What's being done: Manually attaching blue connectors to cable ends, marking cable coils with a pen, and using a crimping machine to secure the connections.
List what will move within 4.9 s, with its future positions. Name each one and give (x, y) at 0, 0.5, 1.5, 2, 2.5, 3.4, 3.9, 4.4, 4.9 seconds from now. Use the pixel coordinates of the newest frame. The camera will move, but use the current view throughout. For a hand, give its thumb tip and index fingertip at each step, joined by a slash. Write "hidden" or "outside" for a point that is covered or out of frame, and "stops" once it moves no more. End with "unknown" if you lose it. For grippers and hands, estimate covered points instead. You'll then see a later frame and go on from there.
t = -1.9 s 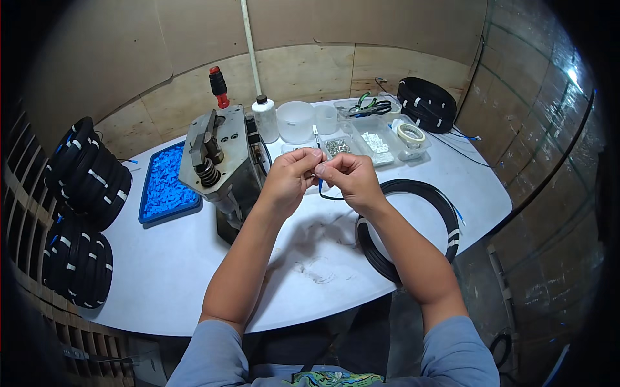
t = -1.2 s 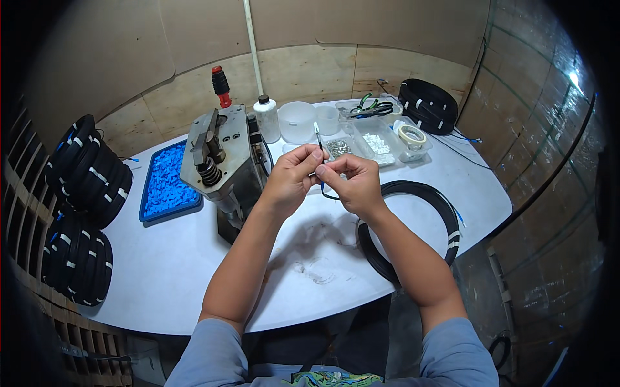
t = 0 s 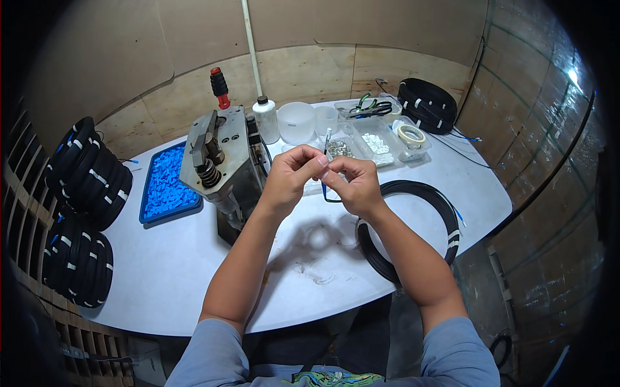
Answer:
black coiled cable with blue boot on its end: (325, 187) (328, 186) (326, 186) (325, 186) (326, 181) (323, 198) (321, 203) stops
left hand: (322, 159)/(324, 163) (321, 161)/(324, 161) (317, 158)/(319, 162) (316, 157)/(320, 159) (318, 153)/(314, 148) (129, 143)/(118, 130) (180, 180)/(178, 170) (182, 180)/(179, 178) (177, 181)/(178, 174)
right hand: (323, 175)/(321, 177) (327, 173)/(323, 181) (322, 171)/(316, 179) (320, 174)/(316, 178) (323, 169)/(322, 173) (317, 183)/(319, 188) (318, 187)/(321, 192) stops

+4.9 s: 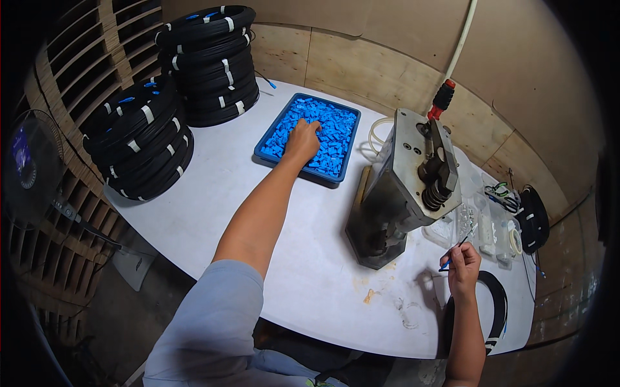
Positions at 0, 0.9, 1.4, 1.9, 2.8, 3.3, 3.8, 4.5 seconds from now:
black coiled cable with blue boot on its end: (448, 262) (449, 260) (467, 254) (483, 252) stops
small blue connector housing: hidden (440, 80) (525, 202) (498, 209) (500, 218) stops
left hand: (313, 136)/(317, 130) (439, 88)/(439, 72) (522, 205)/(528, 188) (495, 212)/(500, 198) (498, 219)/(500, 207) stops
right hand: (456, 248)/(455, 253) (456, 247)/(453, 250) (476, 242)/(467, 242) (490, 241)/(479, 238) stops

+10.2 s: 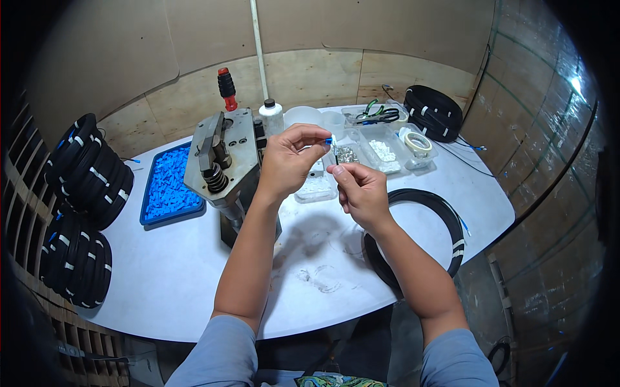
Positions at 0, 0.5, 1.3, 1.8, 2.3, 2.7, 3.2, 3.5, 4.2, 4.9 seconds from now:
left hand: (328, 148)/(329, 136) (327, 147)/(329, 135) (328, 146)/(328, 134) (328, 144)/(328, 133) (328, 145)/(328, 134) (326, 144)/(329, 133) (323, 145)/(328, 132) (326, 145)/(328, 135) (317, 133)/(325, 129) (317, 134)/(326, 123)

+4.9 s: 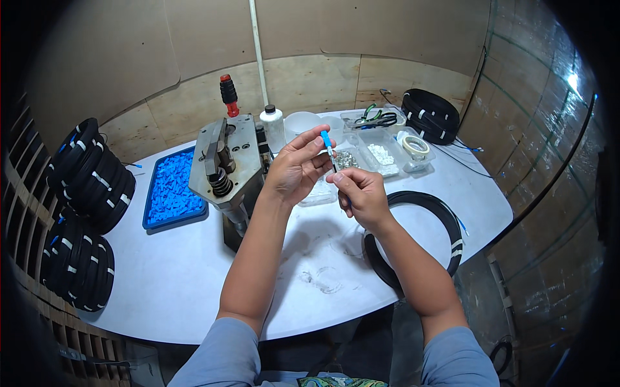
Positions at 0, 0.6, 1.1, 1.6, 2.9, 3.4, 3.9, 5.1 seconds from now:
small blue connector housing: (325, 138) (333, 140) (322, 132) (340, 153) (335, 151) (339, 153) (333, 147) (323, 138)
left hand: (317, 139)/(325, 128) (335, 156)/(335, 133) (324, 144)/(322, 123) (335, 154)/(341, 143) (326, 146)/(337, 147) (332, 148)/(345, 152) (325, 143)/(338, 147) (316, 141)/(328, 140)
right hand: (336, 175)/(328, 183) (339, 171)/(328, 179) (332, 189)/(327, 192) (342, 171)/(330, 180) (338, 169)/(328, 180) (341, 168)/(330, 179) (334, 172)/(325, 177) (328, 180)/(321, 187)

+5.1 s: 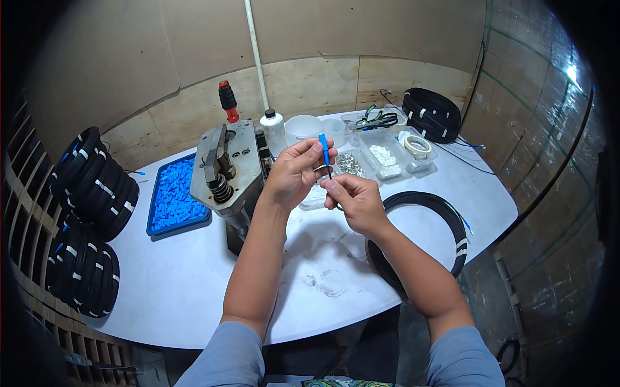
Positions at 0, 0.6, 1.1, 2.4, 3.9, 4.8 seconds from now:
left hand: (316, 144)/(328, 143) (319, 147)/(335, 146) (318, 144)/(334, 145) (319, 145)/(332, 143) (328, 147)/(334, 146) (325, 147)/(337, 146)
right hand: (329, 183)/(322, 190) (328, 188)/(325, 193) (327, 189)/(329, 192) (332, 185)/(330, 184) (336, 177)/(332, 181) (334, 184)/(335, 187)

